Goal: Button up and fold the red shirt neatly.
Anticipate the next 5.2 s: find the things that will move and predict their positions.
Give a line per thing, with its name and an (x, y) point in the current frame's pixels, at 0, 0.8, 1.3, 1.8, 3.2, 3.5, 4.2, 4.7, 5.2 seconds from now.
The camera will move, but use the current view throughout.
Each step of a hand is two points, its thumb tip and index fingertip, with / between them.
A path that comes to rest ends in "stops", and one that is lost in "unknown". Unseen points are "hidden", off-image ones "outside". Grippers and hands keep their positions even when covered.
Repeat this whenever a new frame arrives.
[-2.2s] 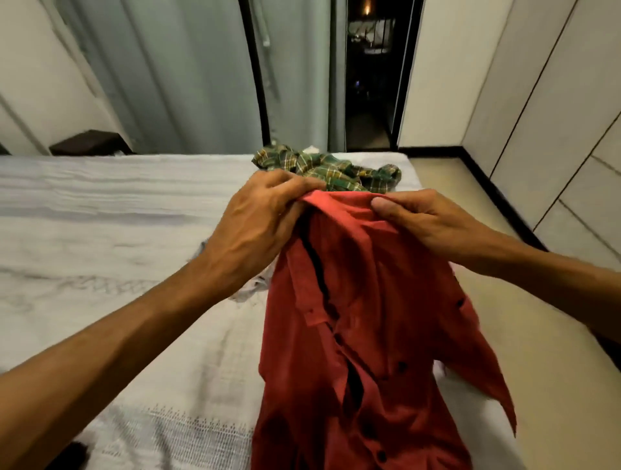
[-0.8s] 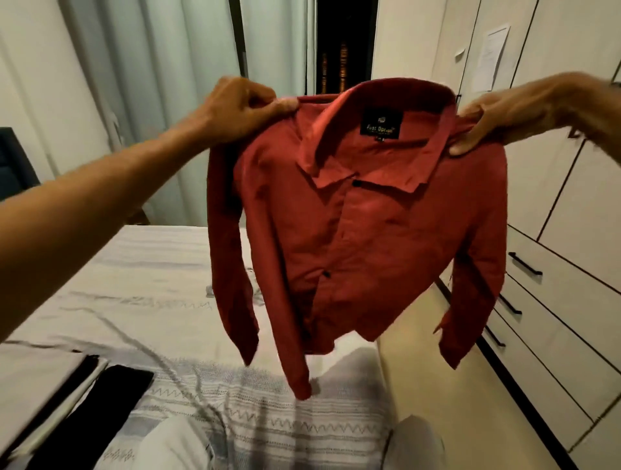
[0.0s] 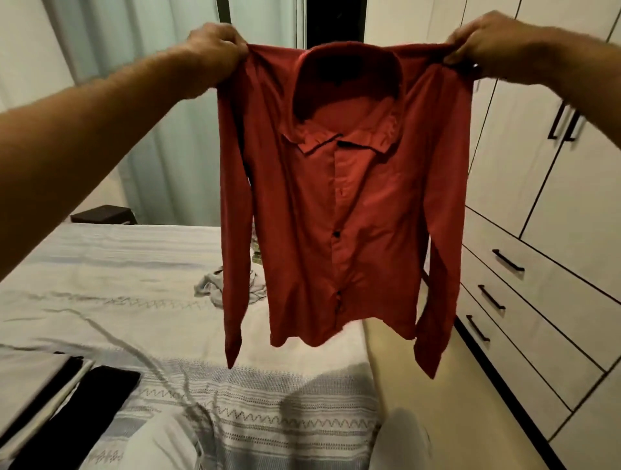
red button-up shirt: (342, 199) (317, 271) (278, 337) (280, 333) (279, 346) (277, 350) stops
left hand: (241, 45)/(247, 57) (174, 106)/(169, 117) (235, 257)/(231, 261) (247, 275)/(231, 265) (210, 418)/(191, 425) (236, 457)/(226, 438) (247, 467)/(267, 438) (269, 462)/(265, 456) outside

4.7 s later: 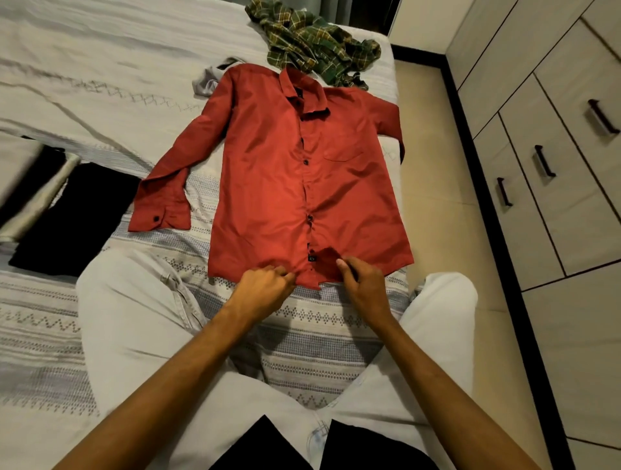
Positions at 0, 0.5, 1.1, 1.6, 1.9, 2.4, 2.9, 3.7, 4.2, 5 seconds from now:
left hand: (295, 282)/(290, 276) (292, 305)/(292, 297) (298, 305)/(296, 297) (240, 237)/(210, 237) (239, 259)/(219, 268) (276, 245)/(266, 229) (316, 228)/(306, 237) (321, 246)/(317, 246) (315, 227)/(303, 222) (263, 192)/(242, 172)
right hand: (341, 262)/(338, 263) (331, 289)/(333, 289) (328, 290)/(329, 286) (406, 258)/(403, 233) (419, 279)/(413, 251) (368, 251)/(366, 228) (309, 281)/(312, 256) (309, 291)/(312, 268) (326, 249)/(324, 231) (381, 216)/(398, 199)

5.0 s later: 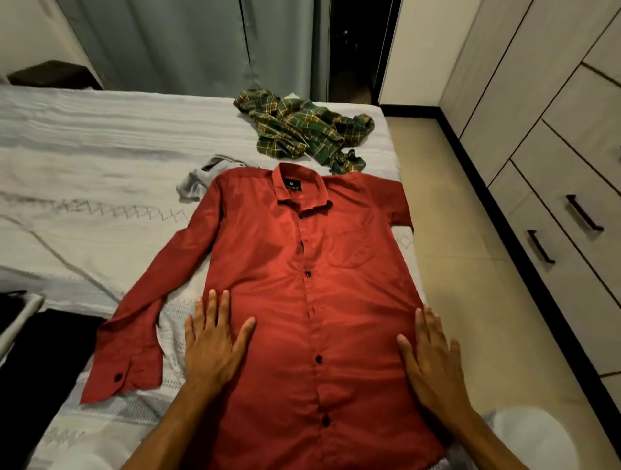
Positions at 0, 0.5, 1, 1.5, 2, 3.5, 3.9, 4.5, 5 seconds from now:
red button-up shirt: (311, 305) (310, 287) (308, 269) (306, 284) (297, 287) (313, 334) (309, 302) (438, 338) outside
left hand: (250, 319)/(226, 292) (232, 243)/(220, 252) (246, 168)/(231, 176) (239, 189)/(202, 197) (224, 223)/(219, 223) (240, 339)/(247, 316) (210, 187)/(190, 207) (115, 64)/(105, 67) (469, 379)/(418, 221)
right hand: (403, 337)/(421, 307) (376, 230)/(383, 232) (330, 183)/(333, 177) (317, 239)/(314, 238) (303, 196)/(304, 199) (377, 298)/(352, 279) (387, 177)/(380, 187) outside unknown

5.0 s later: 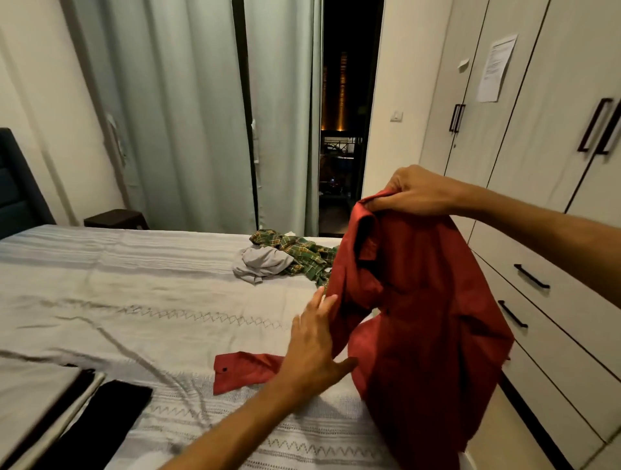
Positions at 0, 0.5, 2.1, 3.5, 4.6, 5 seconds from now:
red button-up shirt: (427, 329) (411, 303) (285, 238) (286, 391) (287, 413) (276, 391)
left hand: (362, 361)/(335, 296) (290, 219)/(288, 230) (231, 248)/(220, 242) outside outside (215, 412)/(202, 410)
right hand: (365, 200)/(389, 216) (411, 186)/(457, 207) (345, 236)/(359, 232) outside (252, 409)/(246, 396) (232, 346)/(216, 342)

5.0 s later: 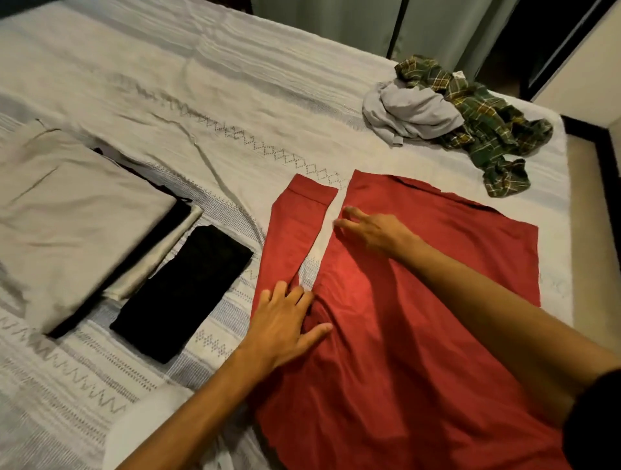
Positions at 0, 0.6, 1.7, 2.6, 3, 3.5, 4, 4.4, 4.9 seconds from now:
red button-up shirt: (417, 334) (406, 320) (420, 320) (426, 293) (433, 296) (424, 328) (415, 340) (408, 311) (410, 312)
left hand: (329, 324)/(309, 305) (296, 329)/(276, 329) (482, 318)/(481, 277) (443, 203)/(431, 177) (431, 195)/(416, 168) (323, 295)/(317, 272) (337, 314)/(312, 301) (316, 304)/(293, 309) (313, 309)/(293, 313)
right hand: (355, 233)/(335, 219) (368, 172)/(364, 171) (523, 228)/(530, 233) (463, 199)/(466, 184) (470, 194)/(477, 176) (380, 266)/(372, 242) (363, 262)/(355, 238) (357, 201)/(347, 193) (366, 170)/(373, 175)

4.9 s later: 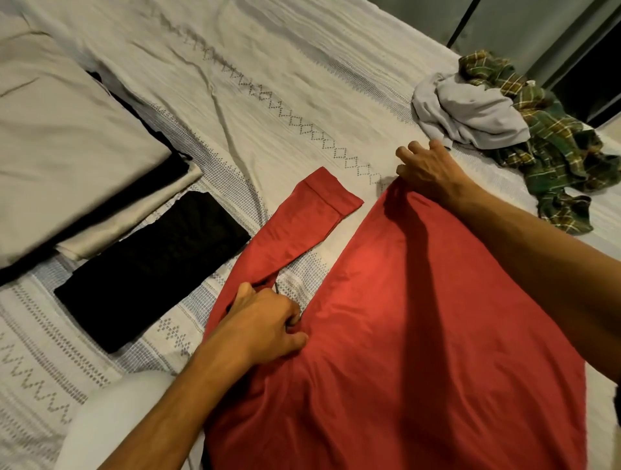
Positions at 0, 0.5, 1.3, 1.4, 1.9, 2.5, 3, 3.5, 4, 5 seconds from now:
red button-up shirt: (427, 354) (461, 358) (477, 377) (477, 379) (480, 379) (489, 380) (483, 360) (478, 349) (478, 332) (529, 433)
left hand: (309, 324)/(283, 323) (373, 342)/(360, 325) (404, 459)/(396, 417) (405, 460)/(397, 417) (413, 461)/(409, 425) (452, 358)/(443, 311) (428, 385)/(402, 334) (435, 341)/(417, 286) (435, 263)/(417, 231) (343, 423)/(299, 390)
right hand: (408, 169)/(413, 176) (446, 164)/(440, 176) (472, 225)/(466, 209) (472, 225)/(467, 209) (468, 224)/(466, 204) (440, 238)/(446, 205) (413, 209)/(415, 185) (479, 222)/(501, 204) (473, 205)/(473, 211) (336, 313)/(348, 292)

